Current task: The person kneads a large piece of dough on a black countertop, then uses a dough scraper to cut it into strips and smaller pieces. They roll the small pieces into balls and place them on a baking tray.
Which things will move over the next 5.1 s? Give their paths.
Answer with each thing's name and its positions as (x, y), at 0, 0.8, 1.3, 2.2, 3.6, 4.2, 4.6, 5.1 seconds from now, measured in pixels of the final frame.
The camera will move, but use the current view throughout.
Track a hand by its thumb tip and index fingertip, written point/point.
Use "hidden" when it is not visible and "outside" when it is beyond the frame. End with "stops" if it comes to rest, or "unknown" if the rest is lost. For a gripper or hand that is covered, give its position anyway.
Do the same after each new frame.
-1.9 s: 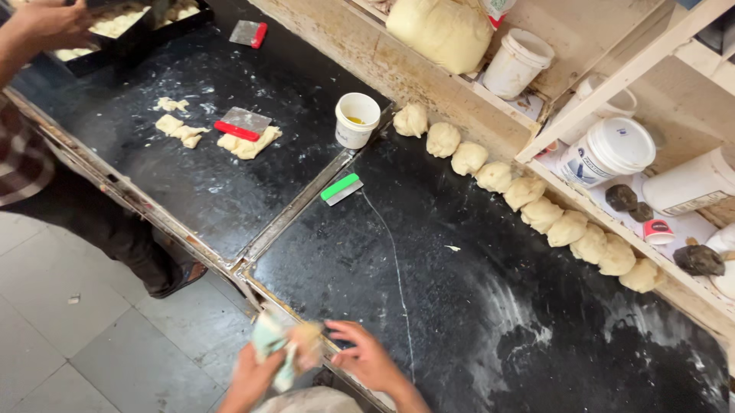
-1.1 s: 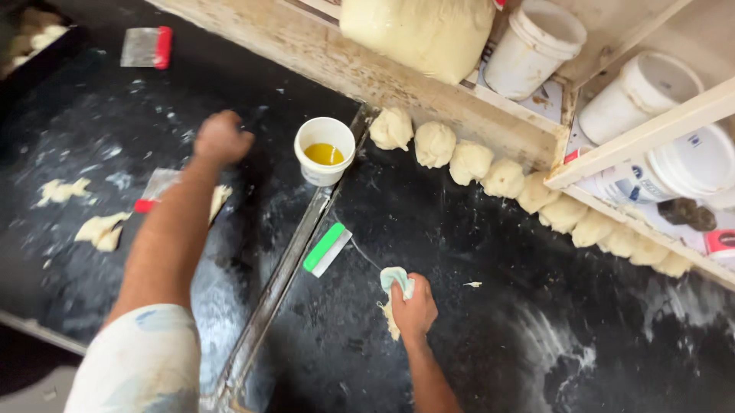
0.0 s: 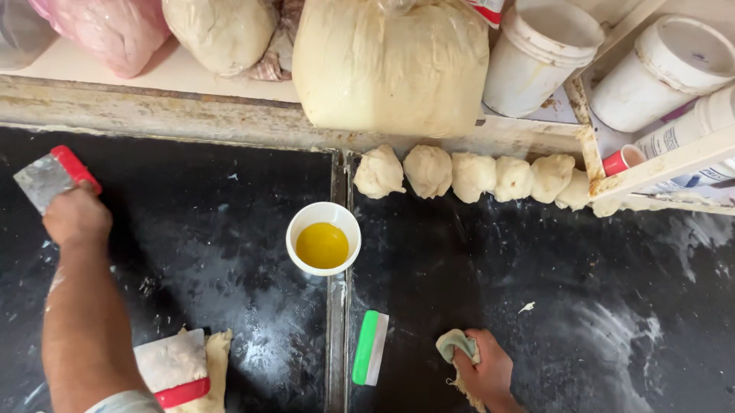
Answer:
crumpled pastel cleaning cloth: (456, 349) (440, 349) (470, 371) (467, 383) stops
red-handled metal dough scraper: (55, 178) (143, 217) (230, 300) outside outside outside outside outside
left hand: (89, 201)/(87, 198) (176, 225)/(116, 163) (227, 302)/(210, 265) outside outside outside outside outside
right hand: (457, 349)/(466, 335) (444, 347)/(452, 332) (477, 383)/(530, 345) outside outside outside outside outside

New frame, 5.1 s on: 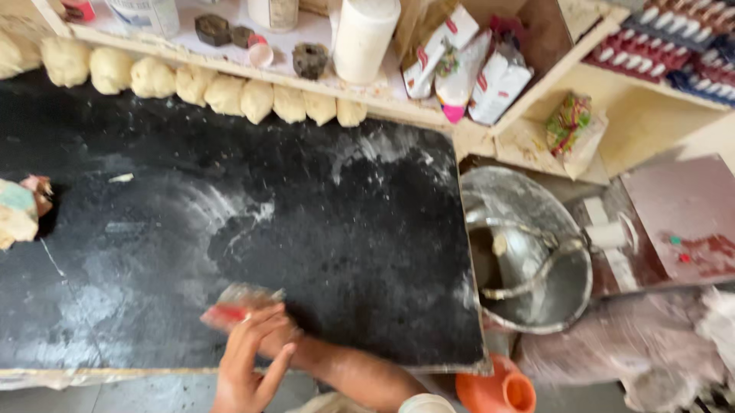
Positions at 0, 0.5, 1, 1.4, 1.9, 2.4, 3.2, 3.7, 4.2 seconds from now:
crumpled pastel cleaning cloth: (21, 210) (21, 210) (21, 210) (21, 210) (21, 210) (21, 210) (21, 210) (21, 210) (6, 216)
red-handled metal dough scraper: (241, 305) (369, 184) (508, 176) (405, 237) (439, 356) (410, 355) (346, 405) (329, 351) (261, 316)
left hand: (288, 347)/(280, 321) (229, 349)/(213, 332) (232, 354)/(216, 336) (260, 352)/(247, 330) (254, 376)/(258, 351) (271, 392)/(278, 362) (276, 395)/(277, 379) (156, 345)/(108, 310) (34, 226)/(36, 214)
right hand: (241, 322)/(227, 303) (376, 206)/(363, 189) (486, 188)/(519, 163) (415, 250)/(411, 244) (437, 348)/(453, 349) (397, 367)/(408, 357) outside/(347, 398) (317, 366)/(319, 346) (249, 321)/(255, 299)

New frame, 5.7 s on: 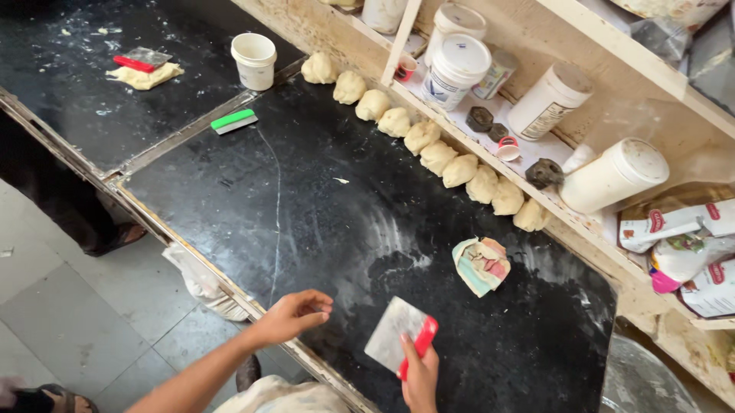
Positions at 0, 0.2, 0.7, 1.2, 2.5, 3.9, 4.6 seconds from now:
crumpled pastel cleaning cloth: (481, 265) (481, 265) (482, 261) (578, 150) hidden hidden hidden
red-handled metal dough scraper: (401, 336) (355, 314) (278, 313) (265, 312) (140, 356) outside outside
left hand: (327, 316)/(331, 307) (333, 335)/(339, 336) (266, 332)/(273, 330) (255, 338)/(261, 334) outside outside outside
right hand: (404, 336)/(404, 328) (366, 313)/(362, 299) (466, 268)/(472, 261) (581, 162)/(601, 159) (147, 348)/(141, 336) outside outside

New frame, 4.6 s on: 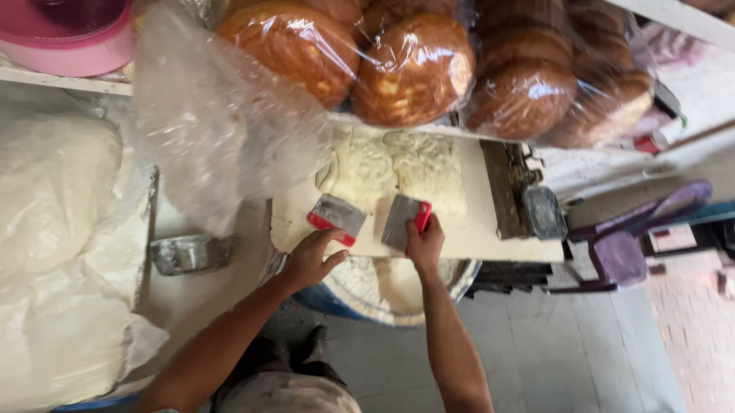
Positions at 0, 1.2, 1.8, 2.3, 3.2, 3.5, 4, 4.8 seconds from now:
red-handled metal dough scraper: (405, 221) hidden hidden (363, 115) (356, 113) (362, 155) (335, 176) (310, 178)
large piece of dough: (358, 168) (358, 168) (321, 127) (321, 114) (323, 112) (317, 124) (311, 148) (272, 161)
left hand: (346, 252)/(343, 231) (343, 86)/(335, 59) (298, 69)/(285, 42) (334, 94)/(330, 66) (329, 98)/(327, 77) (327, 105)/(328, 79) (311, 98)/(307, 69) (208, 119)/(197, 85)
right hand: (411, 219)/(417, 220) (376, 74)/(383, 72) (367, 59)/(374, 55) (358, 64)/(365, 52) (356, 86)/(357, 78) (364, 155)/(375, 145) (343, 169)/(337, 165) (315, 162)/(299, 145)

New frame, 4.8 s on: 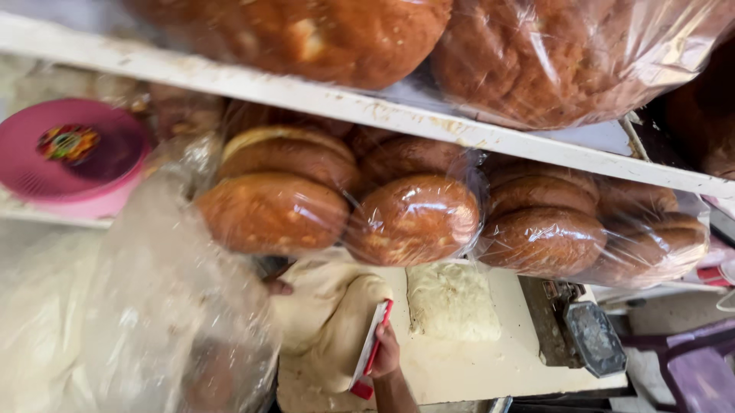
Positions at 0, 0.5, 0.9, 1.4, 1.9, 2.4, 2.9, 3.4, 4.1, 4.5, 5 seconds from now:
red-handled metal dough scraper: (371, 343) (216, 398) outside outside hidden hidden hidden hidden hidden hidden hidden
large piece of dough: (330, 315) outside outside outside outside hidden hidden hidden hidden hidden hidden
left hand: (279, 260)/(283, 227) outside outside unknown
right hand: (381, 324)/(367, 301) (204, 409)/(152, 383) outside outside unknown

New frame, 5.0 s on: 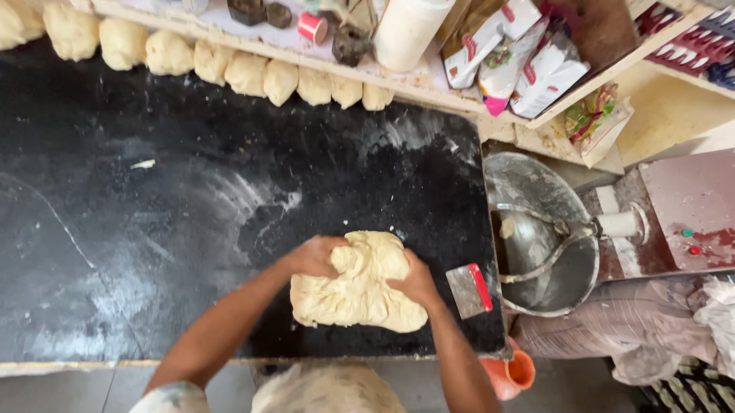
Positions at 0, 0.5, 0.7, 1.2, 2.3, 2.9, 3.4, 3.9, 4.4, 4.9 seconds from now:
large piece of dough: (359, 282) (364, 260) (365, 263) (364, 260) (358, 250) (357, 256) (406, 227) stops
left hand: (337, 278)/(350, 248) (348, 251)/(347, 210) (356, 279)/(355, 242) (297, 268)/(288, 262) (325, 296)/(326, 265) (296, 289)/(295, 269) (7, 314)/outside (12, 280)/outside (23, 284)/outside (3, 290)/outside
right hand: (385, 284)/(400, 255) (379, 255)/(397, 221) (352, 276)/(361, 244) (324, 266)/(328, 239) (340, 309)/(343, 282) (361, 274)/(367, 253) (80, 220)/(71, 200) outside outside (40, 103)/(76, 113)

